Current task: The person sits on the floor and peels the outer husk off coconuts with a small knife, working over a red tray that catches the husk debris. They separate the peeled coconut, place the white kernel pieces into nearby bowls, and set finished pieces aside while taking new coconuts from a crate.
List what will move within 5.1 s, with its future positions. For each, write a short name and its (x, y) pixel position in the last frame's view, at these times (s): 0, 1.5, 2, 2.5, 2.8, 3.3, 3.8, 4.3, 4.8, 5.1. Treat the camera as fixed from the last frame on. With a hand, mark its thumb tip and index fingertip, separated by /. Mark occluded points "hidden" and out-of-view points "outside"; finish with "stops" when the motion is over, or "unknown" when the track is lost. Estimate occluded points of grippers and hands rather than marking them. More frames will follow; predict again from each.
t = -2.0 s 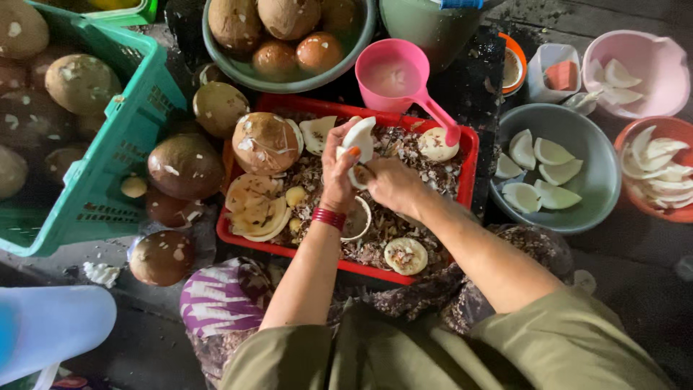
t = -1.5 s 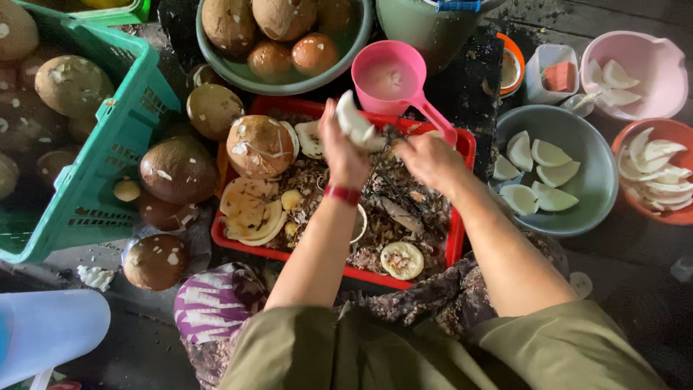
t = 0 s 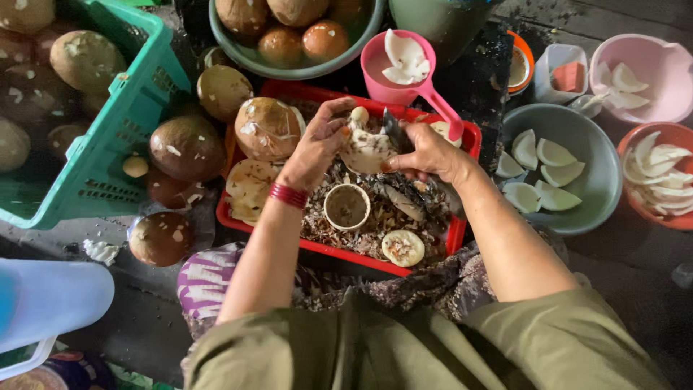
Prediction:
large wooden-handled knife: (424, 169) (441, 178) (439, 196) (441, 169) (441, 165) (395, 170) stops
white coconut kernel piece: (405, 58) (405, 58) (405, 58) (405, 58) (405, 58) (405, 58) (395, 58) (387, 74) (405, 56) (406, 54)
curved white coconut kernel chunk: (366, 149) (353, 156) (352, 150) (358, 142) (350, 142) (321, 133) (332, 155) (337, 159) (330, 159) (337, 161)
left hand: (348, 132)/(352, 103) (334, 145)/(345, 125) (335, 144)/(344, 116) (336, 130)/(351, 104) (335, 132)/(349, 105) (294, 129)/(303, 109) (317, 151)/(321, 130) (325, 153)/(330, 132) (323, 158)/(322, 134) (331, 158)/(332, 135)
right hand: (387, 164)/(383, 148) (371, 154)/(379, 159) (385, 171)/(380, 172) (367, 157)/(374, 162) (367, 162)/(375, 165) (379, 137)/(382, 134) (392, 94)/(384, 78) (388, 98)/(369, 62) (393, 88)/(397, 71) (381, 79)/(387, 60)

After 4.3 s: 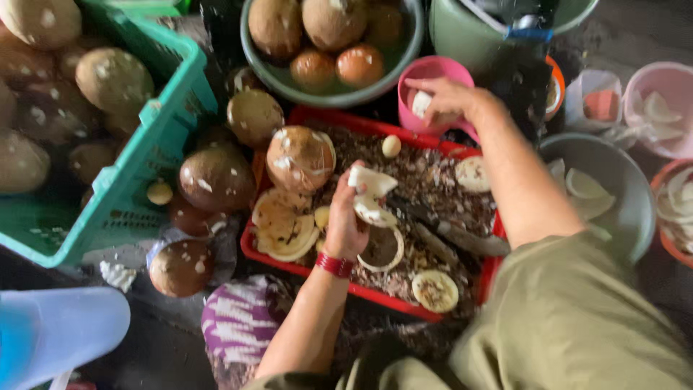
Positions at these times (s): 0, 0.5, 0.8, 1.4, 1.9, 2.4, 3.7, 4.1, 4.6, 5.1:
small wooden-handled knife: (432, 243) (432, 243) (432, 243) (432, 243) (432, 243) (432, 243) (432, 243) (432, 243) (428, 233) (442, 204)
white coconut kernel piece: (423, 104) (443, 86) (443, 84) (605, 138) (564, 178) hidden hidden hidden hidden hidden
curved white coconut kernel chunk: (370, 194) (363, 194) (371, 196) (364, 199) (364, 195) (387, 173) (494, 96) hidden hidden hidden
left hand: (357, 186)/(361, 162) (354, 190)/(352, 164) (362, 190)/(363, 166) (355, 191)/(353, 167) (355, 191)/(353, 165) (366, 154)/(383, 142) (406, 124)/(405, 79) (369, 217)/(362, 203) (380, 250)/(367, 211) (386, 257)/(373, 214)
right hand: (420, 126)/(401, 88) (425, 115)/(428, 97) (412, 105)/(419, 84) (615, 118)/(638, 108) (405, 98)/(411, 98) (526, 85)/(532, 71) (503, 98)/(515, 103) (448, 220)/(444, 198) (437, 211)/(432, 200) (462, 229)/(457, 206)

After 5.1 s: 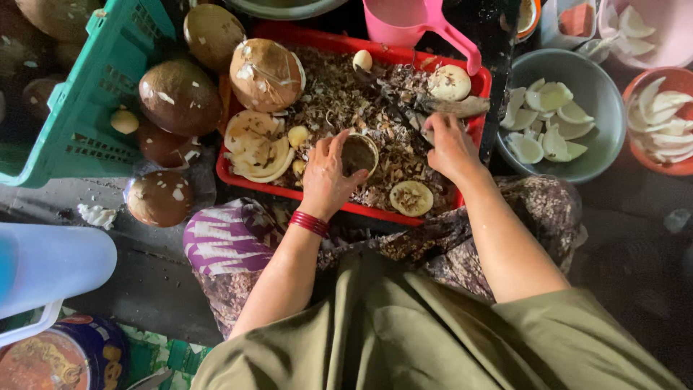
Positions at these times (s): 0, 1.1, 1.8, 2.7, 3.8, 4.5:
small wooden-handled knife: (416, 119) (421, 85) stops
black-handled peeler: hidden (409, 112) (381, 132) (381, 112) (379, 114) (354, 135)
dark brown coconut: (180, 97) (180, 97) (184, 84) (360, 137) (371, 133) (365, 130)
left hand: (363, 174)/(346, 131) (361, 160)/(344, 122) (230, 105)/(147, 54) (384, 174)/(338, 108) (391, 167)/(362, 109) (384, 153)/(358, 100)
right hand: (438, 147)/(431, 123) (431, 141)/(425, 118) (375, 146)/(377, 117) (393, 123)/(379, 114) (385, 120)/(376, 111) (375, 140)/(374, 125)

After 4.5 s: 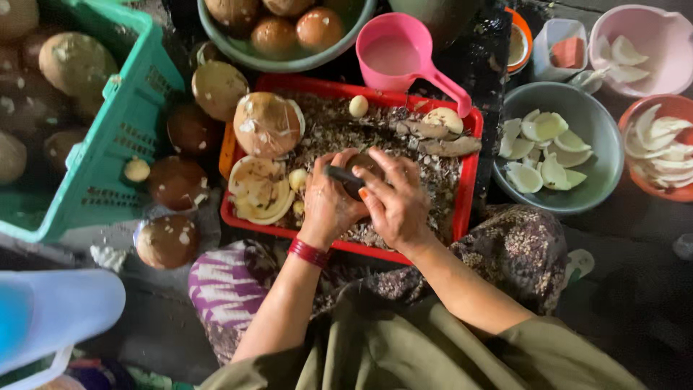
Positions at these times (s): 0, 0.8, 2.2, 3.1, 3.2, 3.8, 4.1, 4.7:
black-handled peeler: (351, 178) (372, 160) (347, 180) (349, 180) (376, 157) (376, 158) (349, 179) (370, 149)
left hand: (380, 196)/(353, 147) (381, 198)/(360, 148) (375, 190)/(357, 143) (379, 196)/(362, 144) (382, 212)/(363, 151) (377, 208)/(355, 153) (376, 198)/(356, 149) (379, 212)/(362, 152)
right hand: (371, 183)/(370, 167) (381, 175)/(383, 160) (370, 180)/(368, 172) (371, 194)/(367, 174) (381, 174)/(376, 163) (377, 161)/(372, 148) (364, 187)/(367, 172) (376, 155)/(366, 169)

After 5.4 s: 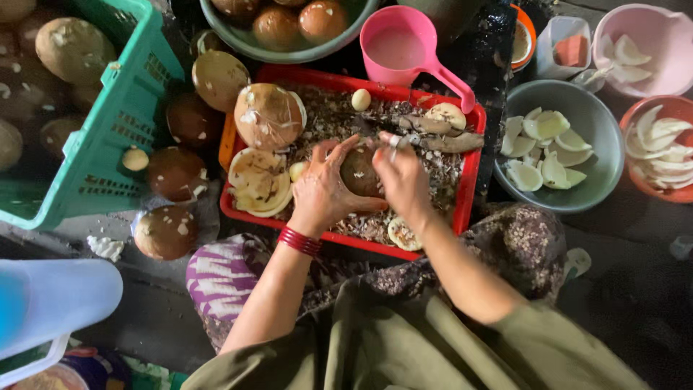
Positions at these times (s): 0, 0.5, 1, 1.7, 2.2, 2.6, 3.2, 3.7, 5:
black-handled peeler: (374, 141) (348, 169) (373, 143) (371, 128) (387, 151) (382, 164) (373, 130) (375, 141) (387, 153)
left hand: (376, 200)/(359, 143) (380, 198)/(358, 144) (379, 199)/(354, 135) (381, 209)/(363, 145) (376, 210)/(369, 147) (378, 197)/(362, 142) (377, 202)/(360, 145) (381, 206)/(367, 141) (383, 211)/(373, 148)
right hand: (382, 159)/(375, 165) (370, 166)/(369, 153) (383, 162)/(379, 169) (375, 142)/(365, 139) (372, 144)/(364, 140) (375, 163)/(368, 149) (377, 132)/(363, 134) (381, 142)/(371, 149) (386, 142)/(373, 149)

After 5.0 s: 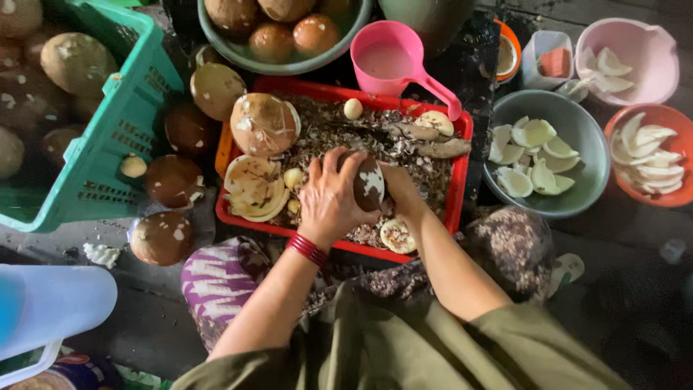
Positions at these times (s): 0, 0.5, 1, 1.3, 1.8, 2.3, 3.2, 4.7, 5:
black-handled peeler: (379, 160) (364, 139) (372, 140) (371, 141) (371, 143) (375, 150) (364, 148) (362, 137) (359, 135)
left hand: (375, 215)/(364, 154) (376, 206)/(357, 148) (375, 211)/(357, 149) (373, 208)/(353, 148) (375, 209)/(355, 153) (371, 197)/(355, 145) (368, 209)/(349, 151) stops
right hand: (378, 150)/(365, 157) (368, 151)/(362, 149) (378, 158)/(370, 157) (376, 153)/(367, 161) (375, 154)/(366, 153) (365, 153)/(363, 156) (367, 148)/(358, 156) (369, 153)/(360, 149) (365, 150)/(358, 143)

